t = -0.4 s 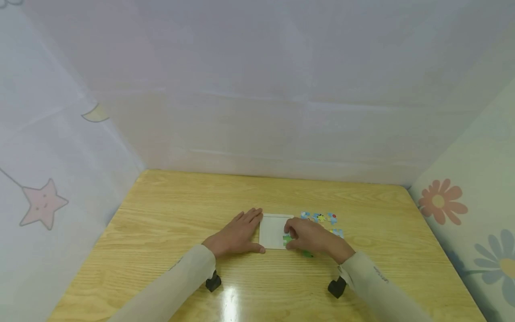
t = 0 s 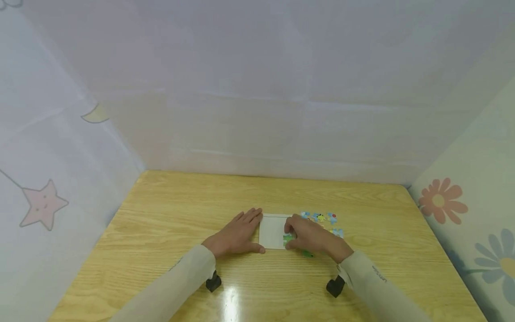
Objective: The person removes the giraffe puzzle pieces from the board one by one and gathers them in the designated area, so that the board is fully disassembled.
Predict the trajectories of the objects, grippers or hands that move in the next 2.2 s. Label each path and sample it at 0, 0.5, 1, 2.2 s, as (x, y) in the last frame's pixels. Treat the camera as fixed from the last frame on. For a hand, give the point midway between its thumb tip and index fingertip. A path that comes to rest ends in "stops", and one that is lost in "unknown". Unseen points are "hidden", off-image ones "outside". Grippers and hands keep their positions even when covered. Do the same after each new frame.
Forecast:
green corner puzzle piece: (288, 240) (287, 238) (296, 237) (341, 248)
right hand: (279, 241) (278, 235) (289, 232) (332, 240)

